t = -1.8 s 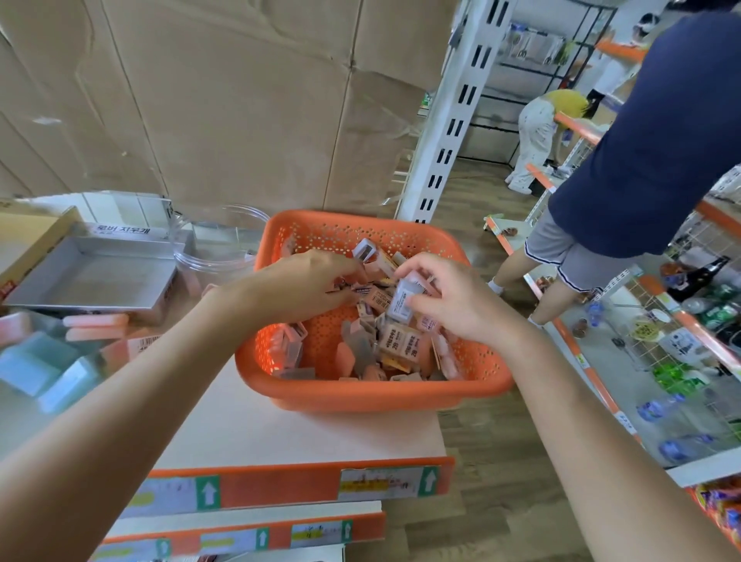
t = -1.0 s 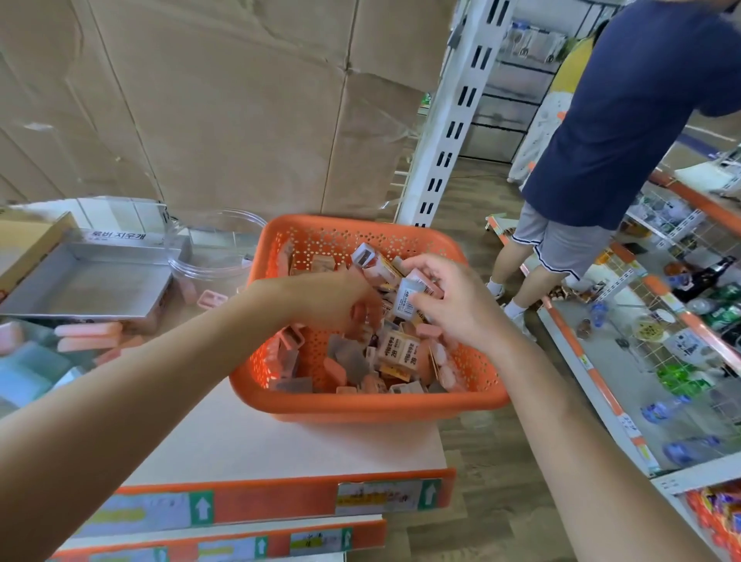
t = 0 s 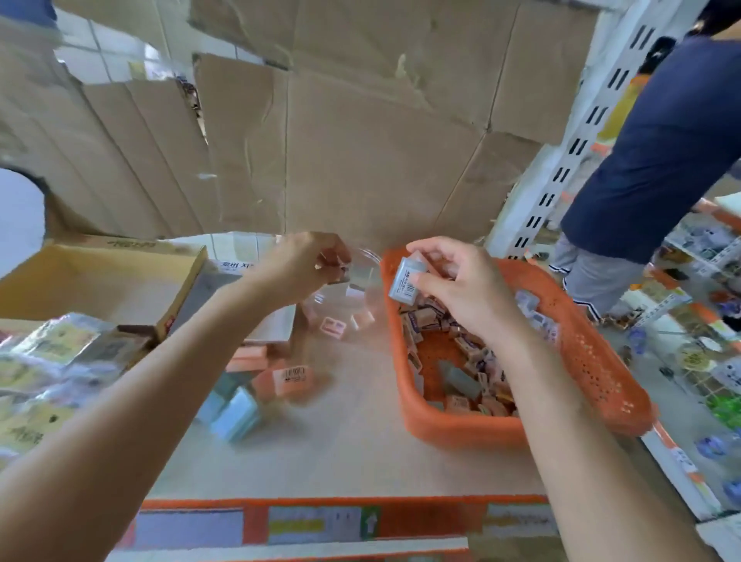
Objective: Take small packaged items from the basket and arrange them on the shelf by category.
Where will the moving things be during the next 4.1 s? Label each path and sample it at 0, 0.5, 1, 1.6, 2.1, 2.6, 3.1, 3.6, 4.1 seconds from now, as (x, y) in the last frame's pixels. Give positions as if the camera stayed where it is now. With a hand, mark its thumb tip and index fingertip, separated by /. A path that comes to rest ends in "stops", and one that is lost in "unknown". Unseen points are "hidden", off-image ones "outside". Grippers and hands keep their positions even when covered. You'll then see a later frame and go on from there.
light blue eraser with label: (406, 280) (321, 311) (165, 422) (154, 435) hidden hidden hidden hidden hidden
small wrapped eraser: (338, 275) hidden hidden hidden hidden hidden (339, 290) stops
left hand: (338, 270)/(344, 262) (250, 257)/(260, 235) (149, 308)/(162, 275) (216, 305)/(227, 277) (361, 294)/(363, 271) (450, 313)/(447, 294) (442, 327)/(466, 321) (466, 331)/(480, 320) (466, 339)/(481, 314)
right hand: (411, 276)/(401, 249) (321, 307)/(310, 277) (157, 412)/(153, 391) (273, 330)/(271, 304) (462, 295)/(451, 274) (499, 301)/(487, 283) (503, 309)/(490, 286) (499, 314)/(486, 294) (509, 306)/(499, 287)

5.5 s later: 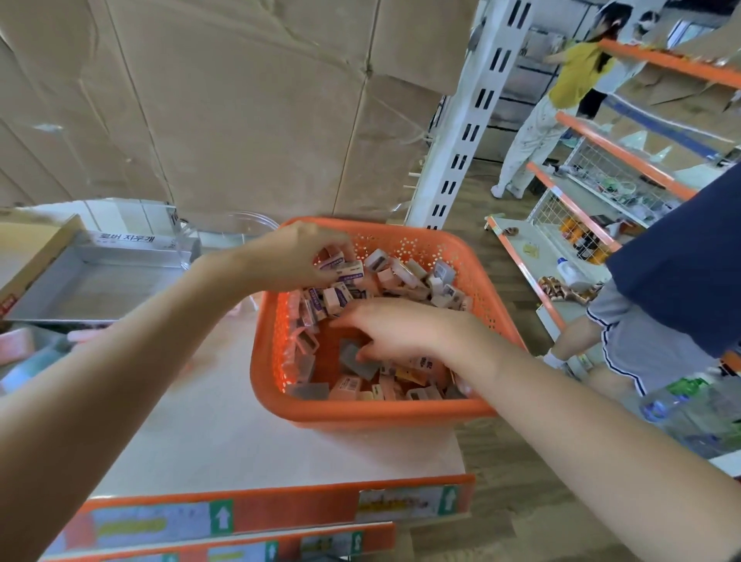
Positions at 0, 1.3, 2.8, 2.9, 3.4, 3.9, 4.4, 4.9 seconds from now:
plain blue eraser: (358, 362) (341, 276) (8, 453) stops
bunch of white erasers with blue stripes: (340, 267) (228, 254) outside outside outside outside outside hidden
left hand: (338, 273)/(354, 260) (221, 268)/(242, 240) outside outside outside outside outside outside
right hand: (358, 350)/(333, 332) (328, 285)/(323, 269) outside/(10, 389) (7, 373)/(32, 358) outside outside outside outside

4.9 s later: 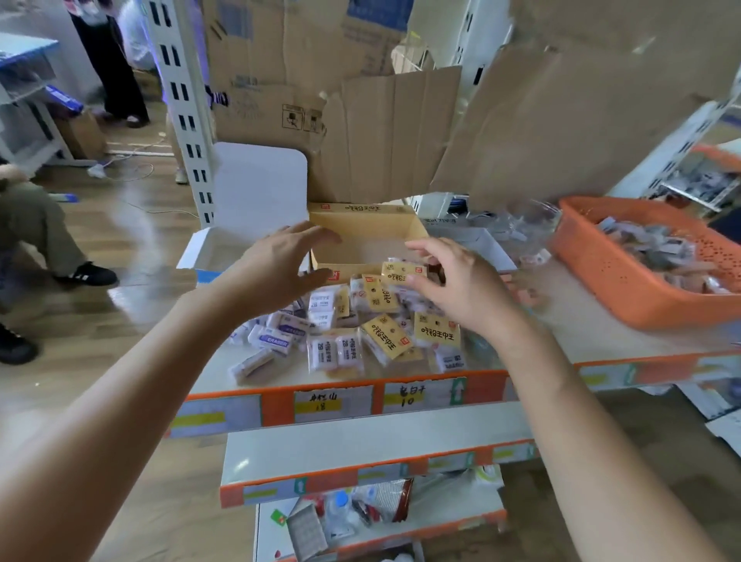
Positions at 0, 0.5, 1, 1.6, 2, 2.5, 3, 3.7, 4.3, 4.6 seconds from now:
eraser pack with yellow header: (675, 283) (675, 283) (675, 283) (675, 283) (675, 283) (674, 282) (680, 275) (675, 246) (682, 244) (690, 239)
white eraser with blue stripe: hidden hidden hidden hidden hidden hidden hidden hidden (617, 247) (626, 230)
left hand: (332, 271)/(341, 236) (473, 252)/(472, 220) (548, 247)/(542, 220) (592, 233)/(590, 211) (649, 227)/(626, 208) (649, 231)/(636, 218) (617, 236)/(616, 225) (589, 271)/(590, 248) (633, 257)/(621, 239) (637, 243)/(628, 223)
right hand: (407, 270)/(405, 237) (540, 262)/(531, 235) (603, 257)/(591, 232) (662, 242)/(651, 217) (676, 236)/(657, 213) (667, 282)/(642, 266) (670, 280)/(671, 264) (662, 247)/(656, 239) (669, 243)/(667, 236) (679, 236)/(676, 231)

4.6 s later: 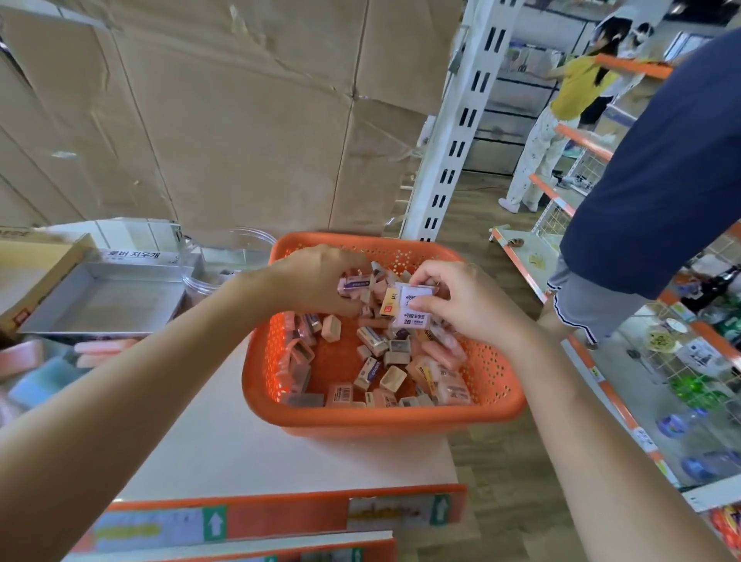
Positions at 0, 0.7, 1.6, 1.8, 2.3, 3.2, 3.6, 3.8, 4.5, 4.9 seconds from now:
eraser pack with yellow header: (408, 305) (329, 277) (61, 319) (20, 336) outside outside outside outside outside outside
white eraser with blue stripe: (354, 284) (220, 246) outside outside outside outside outside outside outside hidden
left hand: (358, 303)/(368, 273) (245, 269)/(235, 237) outside outside outside outside outside outside outside outside
right hand: (408, 299)/(407, 291) (329, 269)/(328, 258) (66, 311)/(58, 300) (20, 329)/(16, 318) outside outside outside outside outside outside

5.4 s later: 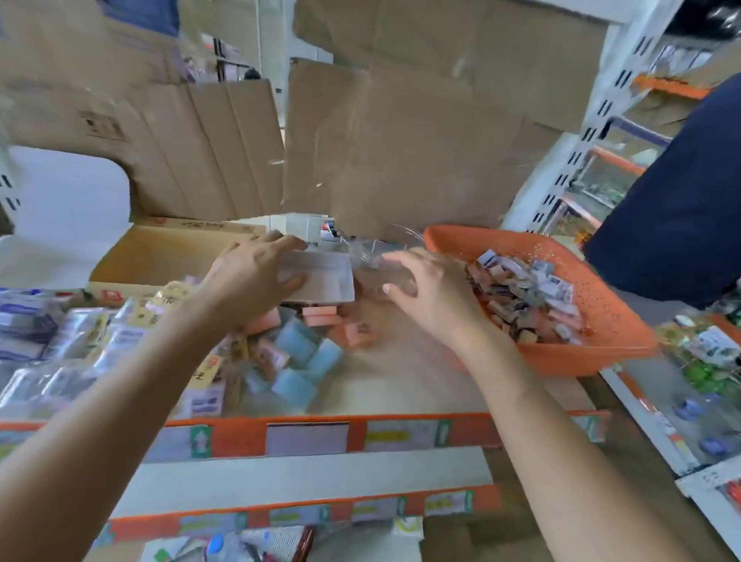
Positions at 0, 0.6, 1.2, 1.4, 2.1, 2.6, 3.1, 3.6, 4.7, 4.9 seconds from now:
second bunch of white erasers with blue stripes: hidden hidden hidden hidden hidden hidden (500, 292) (488, 294) (497, 285) (490, 263)
bunch of small beige erasers: hidden hidden hidden hidden hidden hidden (523, 326) (516, 335) (515, 318) (520, 295)
left hand: (306, 271)/(305, 238) (400, 255)/(400, 230) (507, 262)/(494, 243) (526, 299)/(511, 281) (515, 342)/(504, 308) (509, 339)/(501, 315) (498, 304)/(497, 285) (489, 306)/(484, 284) (499, 301)/(494, 280) (494, 279)/(485, 255)
right hand: (386, 286)/(384, 259) (483, 276)/(483, 250) (545, 273)/(533, 254) (536, 287)/(517, 266) (537, 285)/(522, 271) (535, 286)/(521, 272) (532, 340)/(503, 306) (522, 340)/(507, 324) (519, 333)/(500, 307) (520, 311)/(501, 283)

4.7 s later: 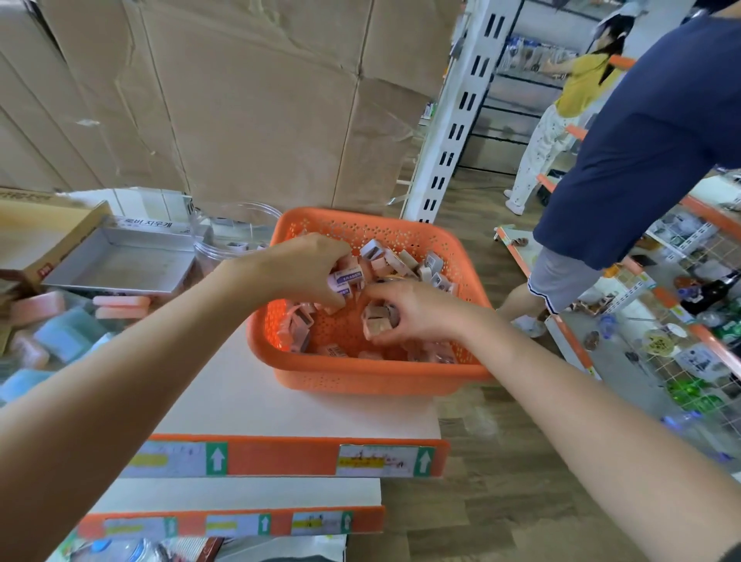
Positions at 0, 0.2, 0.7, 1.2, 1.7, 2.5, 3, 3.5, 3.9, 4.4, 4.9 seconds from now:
second bunch of white erasers with blue stripes: (345, 280) (331, 254) (221, 221) (111, 222) (89, 238) outside outside outside outside outside outside
bunch of small beige erasers: (377, 321) (378, 294) (302, 242) (227, 228) (207, 254) stops
left hand: (345, 300)/(344, 275) (333, 274)/(330, 244) (222, 241)/(223, 214) (114, 245)/(119, 220) (90, 261)/(101, 229) outside outside outside outside outside outside
right hand: (370, 339)/(359, 308) (365, 313)/(355, 278) (277, 262)/(278, 231) (210, 238)/(216, 215) (176, 230)/(185, 209) outside outside outside outside outside outside

